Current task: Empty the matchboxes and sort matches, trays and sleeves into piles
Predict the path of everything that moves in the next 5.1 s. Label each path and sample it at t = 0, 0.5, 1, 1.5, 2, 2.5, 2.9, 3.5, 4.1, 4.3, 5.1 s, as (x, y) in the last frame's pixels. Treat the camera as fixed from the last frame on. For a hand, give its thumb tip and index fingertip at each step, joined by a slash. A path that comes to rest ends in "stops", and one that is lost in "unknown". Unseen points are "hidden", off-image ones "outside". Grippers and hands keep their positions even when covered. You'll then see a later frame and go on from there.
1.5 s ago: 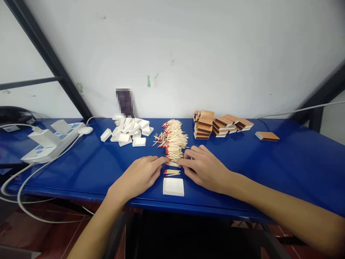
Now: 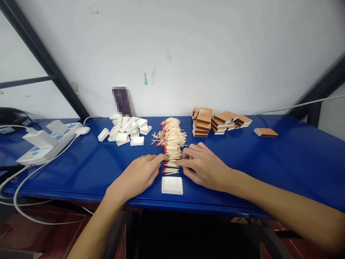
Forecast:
small bunch of red-tipped matches: (171, 170) (171, 170) (171, 170) (171, 169) (171, 169) (171, 170) (171, 169) (170, 168) (169, 169) (168, 169) (169, 161)
left hand: (159, 165)/(170, 159) (159, 165)/(171, 160) (160, 165)/(163, 168) (161, 165)/(162, 170) (163, 165)/(162, 170) (163, 165)/(167, 165) (169, 172)/(168, 165) (168, 170)/(165, 171) (168, 170)/(166, 172) (166, 170)/(165, 173) (160, 164)/(170, 160)
right hand: (182, 165)/(178, 167) (182, 165)/(177, 168) (183, 166)/(178, 169) (183, 166)/(177, 168) (183, 166)/(178, 168) (181, 167)/(177, 168) (175, 172)/(176, 169) (173, 168)/(174, 168) (173, 168)/(175, 170) (172, 169)/(173, 173) (176, 165)/(175, 171)

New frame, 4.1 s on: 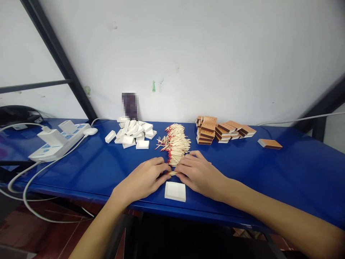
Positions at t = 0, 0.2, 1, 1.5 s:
small bunch of red-tipped matches: (173, 173) (172, 173) (174, 166) (174, 190)
left hand: (172, 174)/(170, 176) (171, 175)/(169, 177) (165, 168)/(175, 165) (172, 200)/(177, 182)
right hand: (177, 173)/(178, 176) (177, 174)/(176, 178) (181, 171)/(179, 176) (180, 190)/(178, 196)

